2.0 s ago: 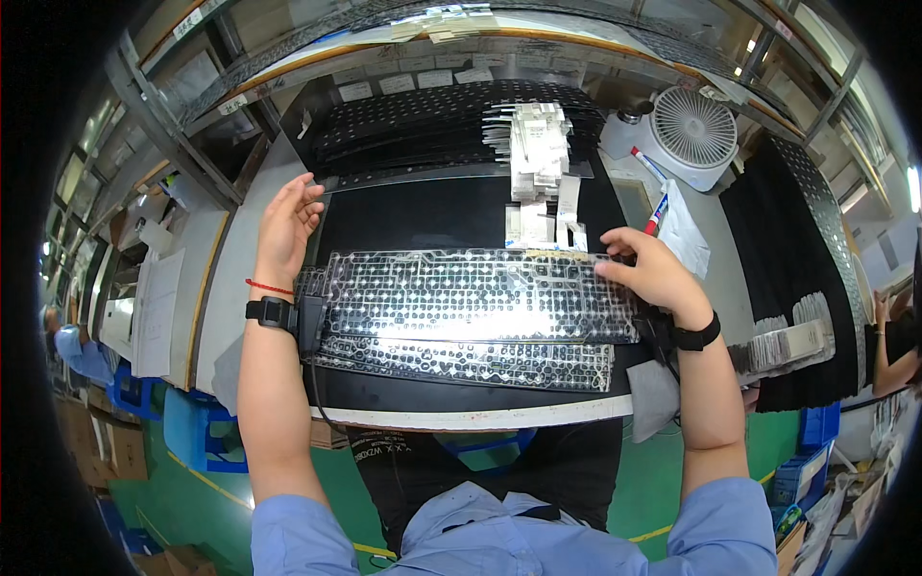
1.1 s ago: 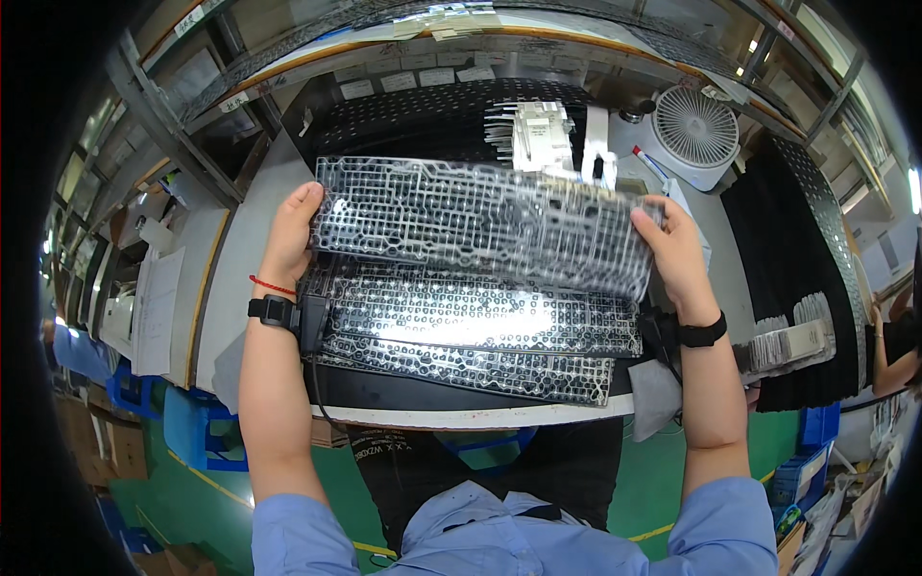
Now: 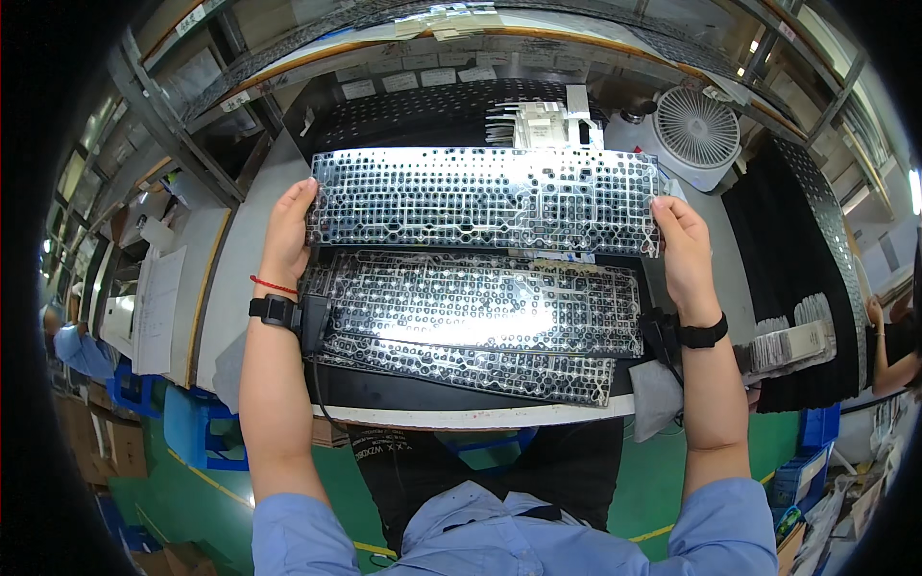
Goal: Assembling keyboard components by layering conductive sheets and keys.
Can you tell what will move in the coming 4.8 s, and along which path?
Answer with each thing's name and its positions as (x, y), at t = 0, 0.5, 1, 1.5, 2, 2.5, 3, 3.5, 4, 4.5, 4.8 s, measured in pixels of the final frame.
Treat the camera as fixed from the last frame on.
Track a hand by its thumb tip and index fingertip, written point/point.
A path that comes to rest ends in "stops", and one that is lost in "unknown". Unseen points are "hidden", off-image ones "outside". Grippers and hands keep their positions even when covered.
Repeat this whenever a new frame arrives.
black-backed keyboard membrane sheet: (486, 199) (487, 199) (487, 196) (490, 187) (495, 181) (474, 141) (471, 185) (492, 181) (465, 125) (461, 102) (461, 102)
left hand: (314, 182)/(328, 183) (314, 182)/(329, 185) (311, 183)/(325, 185) (311, 178)/(324, 180) (310, 181)/(321, 182) (286, 180)/(295, 171) (325, 197)/(327, 190) (313, 178)/(330, 175) (294, 181)/(310, 175) (304, 181)/(318, 172) (312, 184)/(327, 178)
right hand: (658, 203)/(644, 206) (656, 202)/(644, 207) (661, 200)/(647, 205) (667, 200)/(661, 193) (683, 209)/(681, 197) (658, 202)/(647, 196) (617, 225)/(612, 194) (656, 206)/(650, 192) (678, 196)/(665, 179) (600, 301)/(605, 269) (607, 291)/(607, 273)

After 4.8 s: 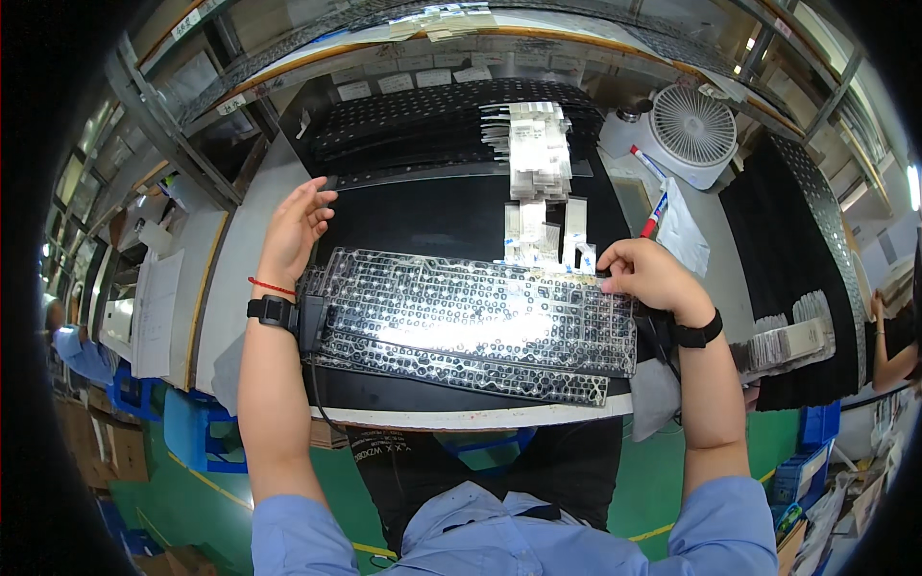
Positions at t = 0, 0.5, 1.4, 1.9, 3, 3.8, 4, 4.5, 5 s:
black-backed keyboard membrane sheet: (480, 311) (480, 255) (485, 237) (473, 247) (485, 233) (480, 253) (481, 256) (486, 233) (491, 230)
left hand: (310, 186)/(325, 180) (326, 190)/(346, 195) (438, 276)/(445, 221) (464, 315)/(507, 299) (476, 353)/(472, 332) (442, 299)/(488, 259) (437, 290)/(481, 265) (471, 393)/(483, 372) (426, 326)/(422, 332)
right hand: (606, 290)/(606, 272) (619, 240)/(624, 242) (613, 231)/(597, 209) (597, 248)/(581, 222) (610, 239)/(596, 215) (591, 255)/(579, 227) (592, 259)/(580, 230) (615, 230)/(603, 206) (623, 215)/(612, 201)

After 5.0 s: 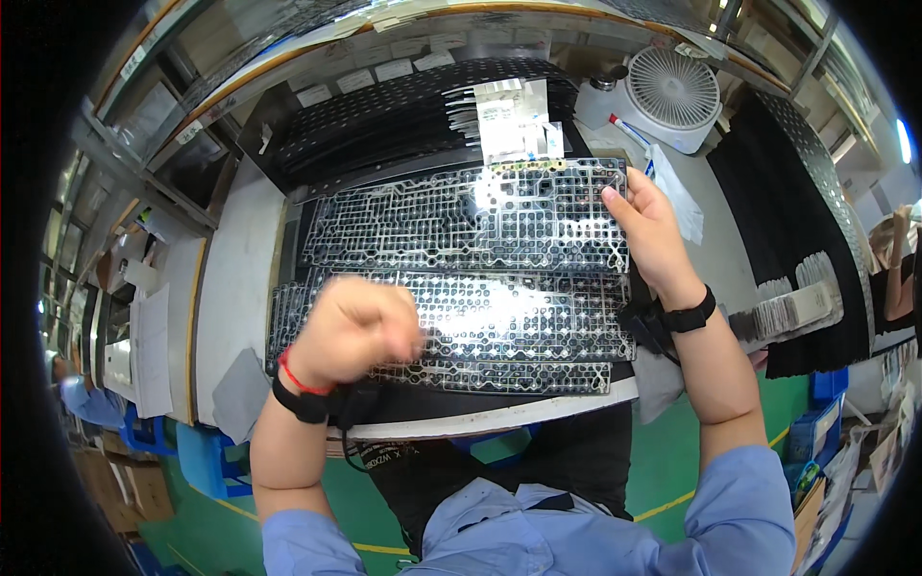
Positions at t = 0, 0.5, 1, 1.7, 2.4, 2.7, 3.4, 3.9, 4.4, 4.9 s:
black-backed keyboard membrane sheet: (468, 220) (489, 191) (470, 186) (463, 196) (464, 184) (460, 185) (419, 111) (412, 94) stops
black-backed keyboard membrane sheet: (467, 317) (467, 317) (467, 317) (467, 317) (467, 317) (467, 317) (467, 317) (462, 312) (464, 295) (458, 237)
left hand: (406, 338)/(403, 344) (294, 203)/(309, 200) (291, 199)/(303, 197) (282, 196)/(295, 195) (275, 196)/(289, 198) (246, 196)/(272, 192) (257, 198)/(271, 194) (272, 198)/(286, 188) (285, 201)/(301, 196) (298, 203)/(314, 202)
right hand: (606, 189)/(593, 175) (636, 167)/(620, 158) (638, 165)/(625, 154) (647, 161)/(629, 166) (656, 155)/(643, 170) (686, 160)/(667, 165) (659, 162)/(649, 146) (593, 303)/(580, 245) (590, 248)/(582, 217) (609, 196)/(603, 182)

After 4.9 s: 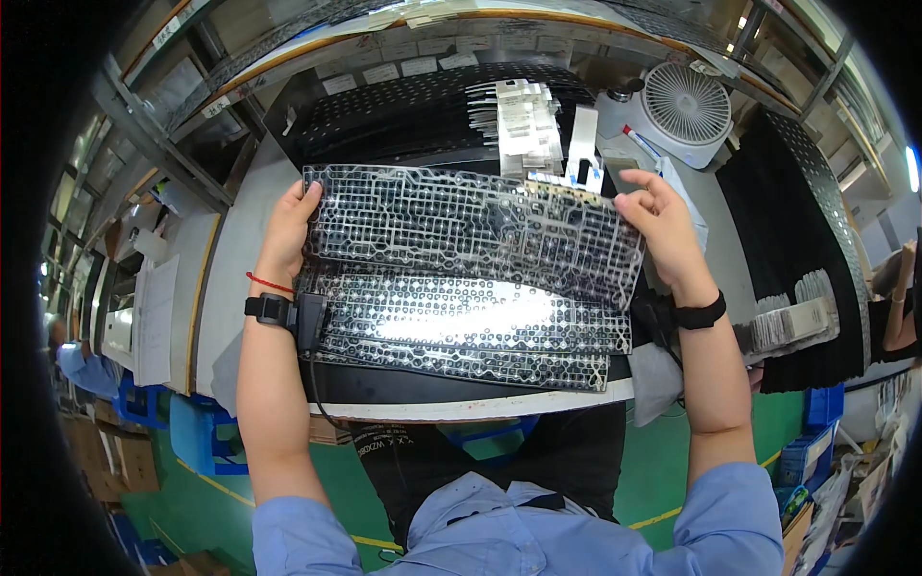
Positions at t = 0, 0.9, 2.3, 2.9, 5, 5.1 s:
black-backed keyboard membrane sheet: (473, 229) (465, 236) (478, 226) (483, 217) (474, 181) (476, 170)
left hand: (320, 184)/(335, 185) (447, 304)/(489, 249) (460, 448)/(503, 435) (392, 263)/(394, 267) (274, 179)/(290, 176) (279, 169)/(295, 161)
right hand: (619, 202)/(614, 189) (595, 221)/(580, 203) (613, 193)/(593, 182) (623, 189)/(607, 179) (674, 175)/(658, 174) (672, 179)/(661, 176)

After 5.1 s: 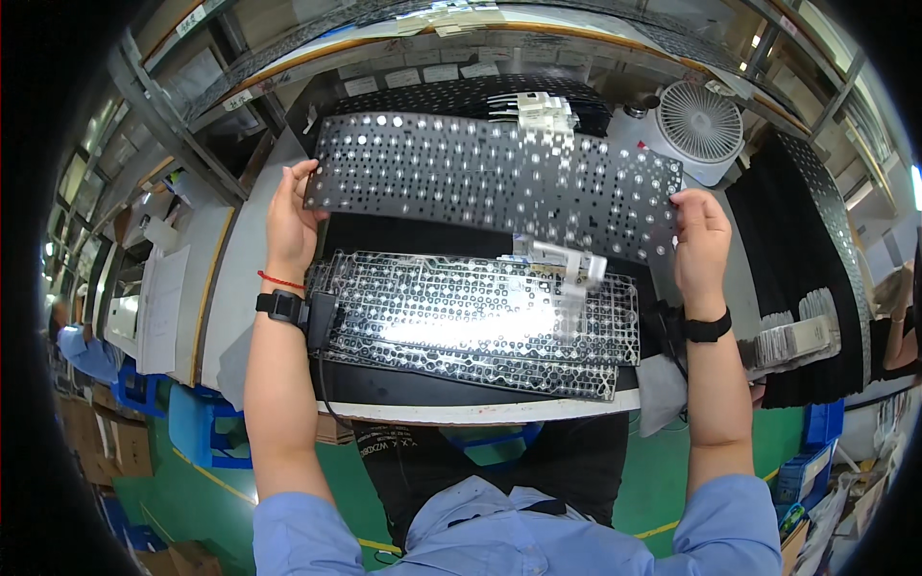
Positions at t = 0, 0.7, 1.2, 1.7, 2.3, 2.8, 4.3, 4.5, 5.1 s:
black-backed keyboard membrane sheet: (494, 179) (463, 98) stops
black-backed keyboard membrane sheet: (484, 304) (484, 304) (484, 303) (487, 280) (491, 211) (493, 203) (504, 171) (492, 154) (488, 141)
left hand: (298, 166)/(315, 160) (290, 167)/(306, 165) (301, 172)/(319, 177) (316, 176)/(337, 179) (321, 176)/(338, 178) (319, 175)/(336, 179) (324, 179)/(332, 174) (307, 177)/(317, 174) (318, 178)/(330, 173)
right hand: (684, 196)/(673, 193) (667, 195)/(658, 188) (605, 302)/(604, 258) (615, 253)/(615, 248) (648, 199)/(637, 198) (661, 193)/(647, 197) (670, 201)/(675, 184) (681, 195)/(680, 177) (621, 225)/(618, 182)

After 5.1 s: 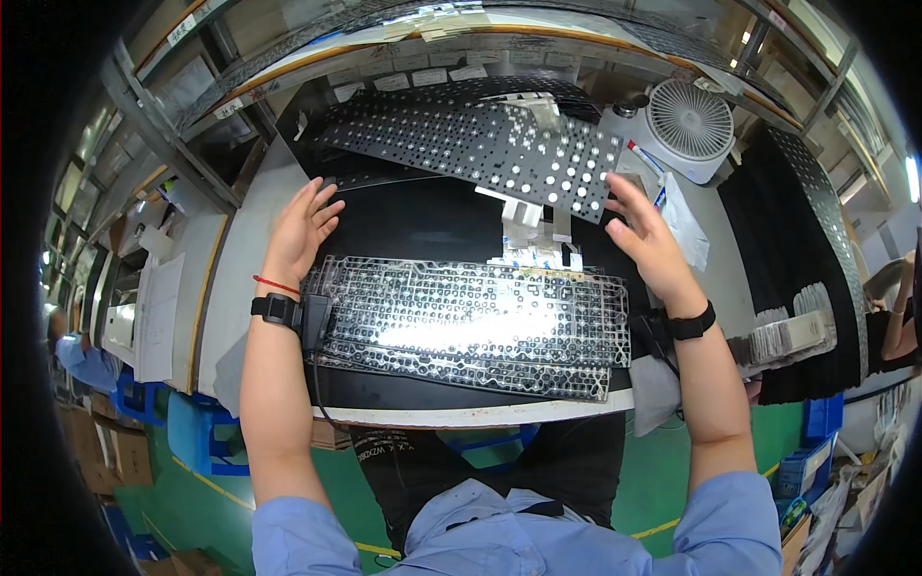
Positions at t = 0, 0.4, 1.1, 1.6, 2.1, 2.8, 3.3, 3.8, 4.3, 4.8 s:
black-backed keyboard membrane sheet: (475, 145) (479, 185) (489, 183) (494, 179) (447, 108) stops
black-backed keyboard membrane sheet: (474, 308) (474, 308) (474, 308) (474, 308) (474, 308) (475, 299) (479, 257) (475, 206) (481, 205) (484, 215)
left hand: (310, 185)/(322, 180) (310, 183)/(325, 182) (317, 185)/(329, 188) (318, 185)/(334, 191) (287, 180)/(301, 171) (310, 187)/(325, 181) (321, 186)/(344, 192) (308, 182)/(325, 187) (308, 182)/(321, 191) (332, 196)/(336, 190)
right hand: (610, 225)/(606, 183) (614, 233)/(617, 190) (657, 193)/(655, 180) (662, 193)/(658, 181) (668, 190)/(655, 174) (601, 295)/(594, 250) (620, 226)/(618, 224) (638, 198)/(627, 200) (646, 199)/(635, 204) (648, 196)/(638, 202)

